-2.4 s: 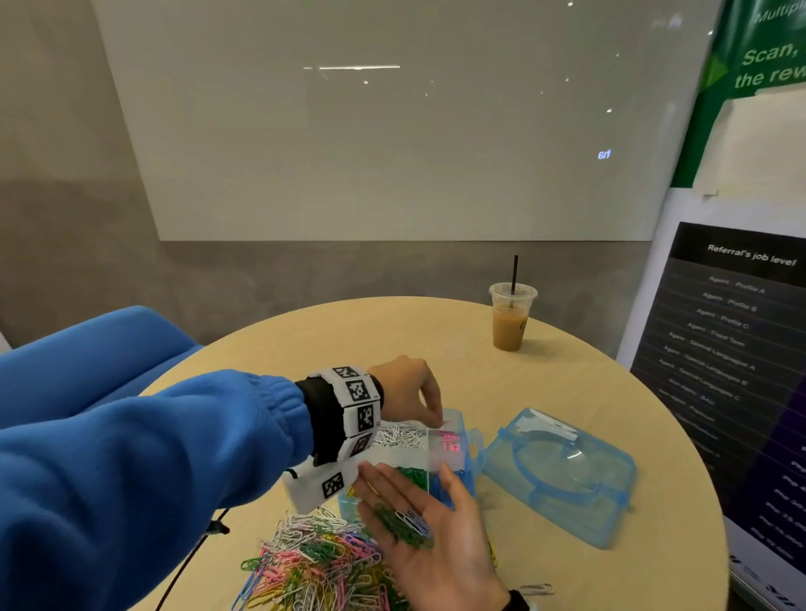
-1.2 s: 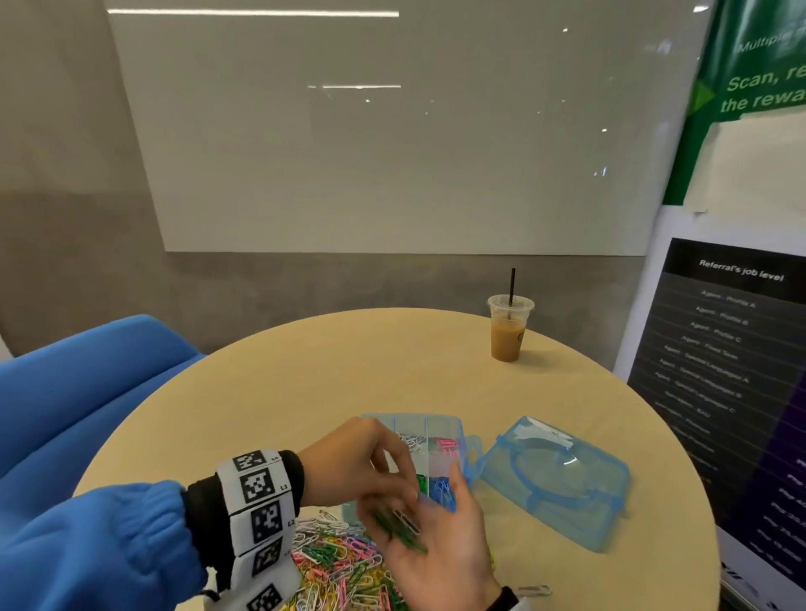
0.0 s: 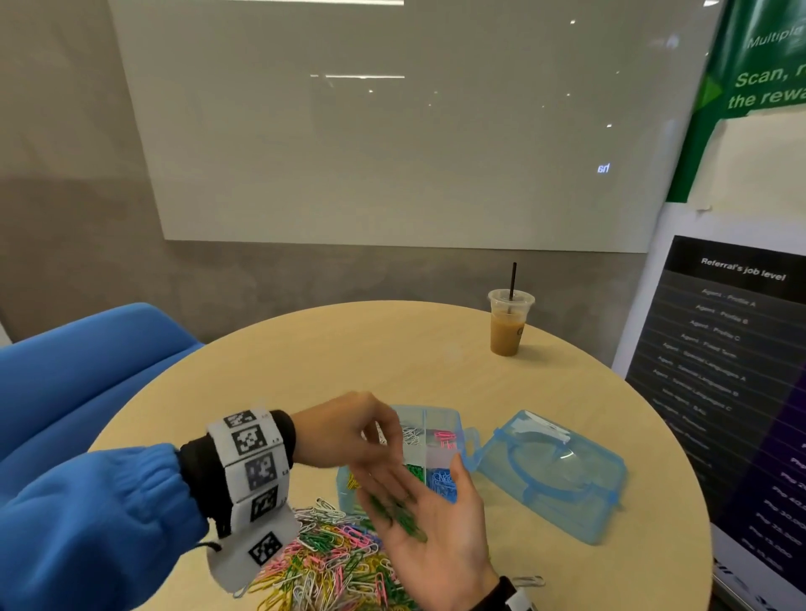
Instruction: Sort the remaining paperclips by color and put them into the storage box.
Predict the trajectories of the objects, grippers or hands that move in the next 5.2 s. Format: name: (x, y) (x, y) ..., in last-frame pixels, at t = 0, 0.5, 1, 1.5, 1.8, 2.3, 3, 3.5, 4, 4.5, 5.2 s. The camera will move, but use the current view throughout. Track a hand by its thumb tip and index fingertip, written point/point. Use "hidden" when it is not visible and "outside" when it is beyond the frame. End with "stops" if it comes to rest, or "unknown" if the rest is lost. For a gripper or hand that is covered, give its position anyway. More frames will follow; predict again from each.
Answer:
small bunch of mostly green paperclips: (401, 518) (415, 496) hidden hidden hidden hidden hidden hidden hidden hidden hidden
small bunch of green and yellow paperclips: hidden hidden hidden hidden hidden hidden (351, 521) (347, 529) (334, 530) (356, 531) (352, 533)
left hand: (404, 456)/(399, 458) (384, 455)/(387, 450) (335, 491)/(339, 492) (330, 579)/(347, 564) outside/(363, 606) (389, 602)/(393, 597) (370, 487)/(409, 491) (348, 482)/(385, 480) (343, 494)/(381, 479) (333, 480)/(396, 490) (345, 487)/(387, 501)
right hand: (447, 447)/(372, 469) (465, 430)/(396, 438) (436, 372)/(430, 370) (466, 572)/(475, 522) outside/(444, 537) (443, 546)/(429, 541) (358, 521)/(349, 505) (343, 545)/(338, 529) (332, 514)/(328, 512) (440, 467)/(438, 460) (360, 522)/(359, 524)

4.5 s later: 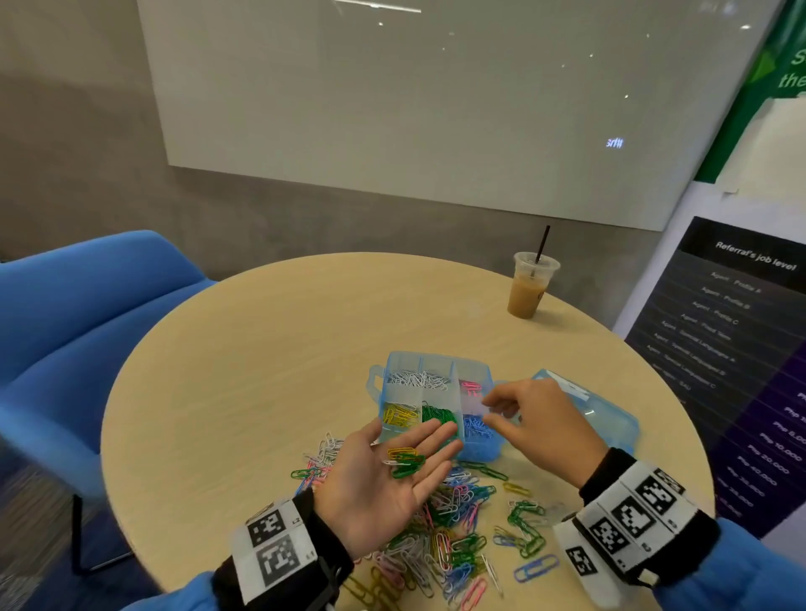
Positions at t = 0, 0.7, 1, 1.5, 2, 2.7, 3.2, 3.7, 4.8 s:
small bunch of green and yellow paperclips: (404, 462) (405, 463) (402, 455) (397, 454) (396, 445) (401, 448) (396, 445) (387, 435) (393, 421)
left hand: (382, 416)/(443, 429) (395, 423)/(441, 437) (397, 423)/(440, 430) (382, 415)/(434, 423) (392, 419)/(428, 419) (398, 422)/(448, 430) (390, 419)/(435, 423) (372, 404)/(420, 413) (373, 400)/(421, 422)
right hand: (480, 412)/(477, 406) (416, 454)/(413, 456) (423, 427)/(417, 431) (420, 423)/(417, 421) (407, 433)/(412, 435) (417, 437)/(409, 434) (416, 412)/(416, 415) (396, 427)/(388, 414) (384, 393)/(392, 402)

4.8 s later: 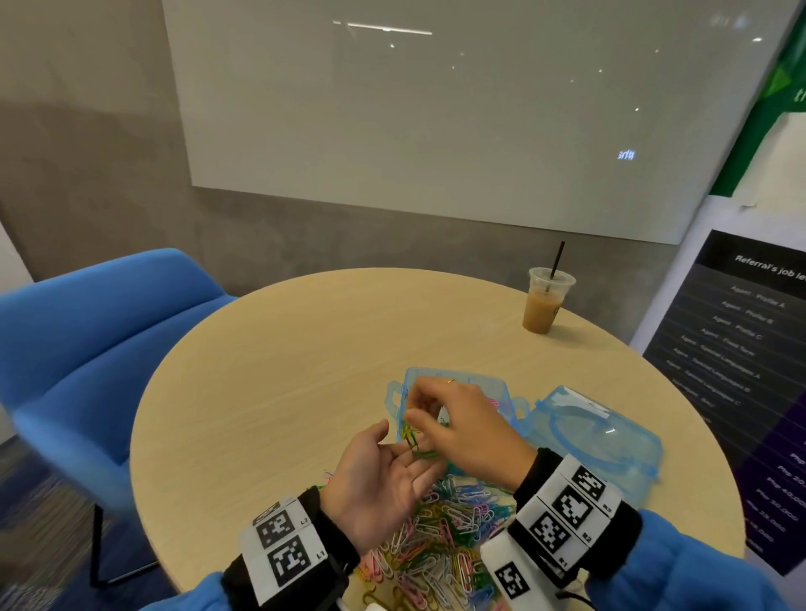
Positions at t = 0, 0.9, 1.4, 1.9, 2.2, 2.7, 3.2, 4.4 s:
green paperclip: hidden hidden (380, 437) (380, 437) (381, 439) (372, 400) (480, 394) hidden
left hand: (393, 417)/(441, 440) (377, 384)/(423, 408) (357, 373)/(386, 365) (361, 410)/(363, 404) (379, 441)/(376, 432) (364, 397)/(356, 400) (470, 399)/(465, 402) (430, 473)/(434, 472)
right hand: (404, 410)/(412, 419) (401, 428)/(404, 428) (450, 431)/(450, 439) (435, 486)/(450, 477) (437, 487)/(434, 482) (465, 445)/(469, 446) (473, 407)/(477, 408) (482, 521)/(452, 467)

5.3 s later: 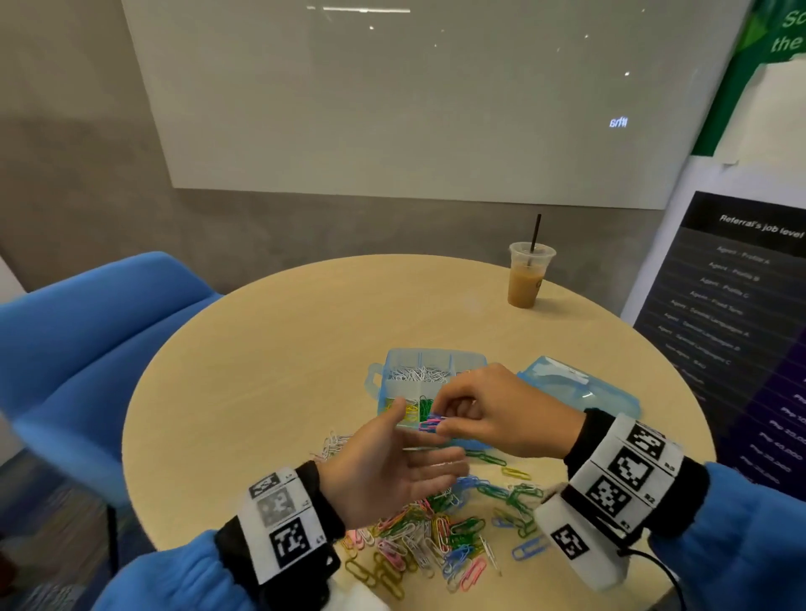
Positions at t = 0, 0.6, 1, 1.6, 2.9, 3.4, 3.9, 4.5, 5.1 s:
small bunch of blue and pink paperclips: (432, 423) (402, 449) (387, 441) (381, 439) (393, 448) (386, 436) (393, 439) (387, 438) (394, 438)
left hand: (407, 399)/(450, 443) (399, 407)/(446, 422) (378, 406)/(421, 410) (382, 405)/(425, 410) (380, 399)/(433, 430) (365, 379)/(430, 410) (375, 387)/(437, 419) (367, 390)/(421, 415) (369, 385)/(428, 416)
right hand: (431, 425)/(431, 419) (416, 445)/(405, 438) (404, 433)/(404, 428) (416, 396)/(410, 400) (426, 362)/(423, 354) (395, 421)/(393, 410) (408, 431)/(408, 420) (406, 414)/(403, 411) (410, 392)/(408, 393)

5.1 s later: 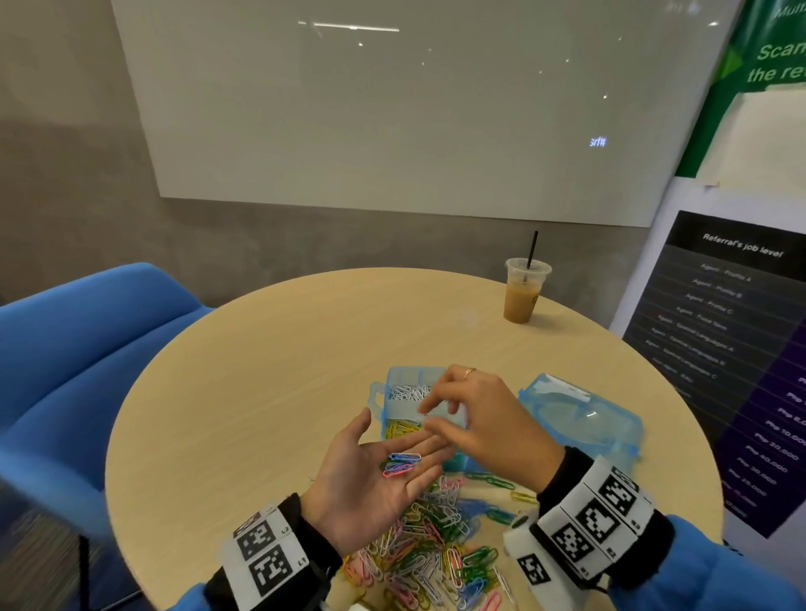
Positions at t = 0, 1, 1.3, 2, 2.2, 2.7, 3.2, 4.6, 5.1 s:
left hand: (374, 407)/(436, 439) (380, 417)/(441, 442) (397, 422)/(435, 439) (375, 411)/(436, 433) (379, 412)/(445, 427) (370, 400)/(431, 431) (384, 405)/(449, 432) (446, 409)/(445, 410) (442, 445)/(442, 433)
right hand: (419, 415)/(416, 416) (428, 391)/(435, 395) (413, 430)/(421, 434) (417, 422)/(413, 413) (390, 479)/(391, 469) (472, 380)/(473, 374) (404, 451)/(401, 448) (484, 422)/(486, 427) (526, 451)/(528, 463)

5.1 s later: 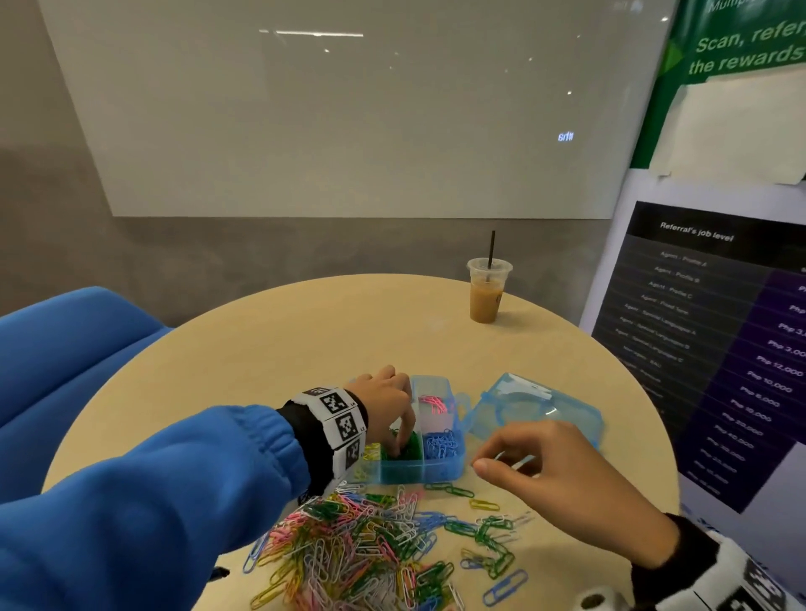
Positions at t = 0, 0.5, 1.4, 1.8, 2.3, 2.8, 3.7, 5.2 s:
pile of mixed colored paperclips: (356, 548) (356, 548) (356, 548) (356, 548) (369, 590) (378, 592) stops
handful of mixed colored paperclips: hidden hidden hidden hidden hidden hidden (436, 456) (419, 477)
left hand: (402, 457)/(402, 444) (403, 415)/(402, 413) (277, 539)/(282, 452) (348, 547)/(360, 479) (373, 531)/(377, 482) (371, 499)/(377, 485) (386, 471)/(389, 478) (368, 445)/(386, 422)
right hand: (472, 461)/(474, 473) (473, 461)/(476, 474) (460, 556)/(458, 507) (416, 541)/(413, 496) (406, 512)/(406, 500) (388, 510)/(392, 487) (398, 445)/(353, 449) (413, 436)/(366, 446)

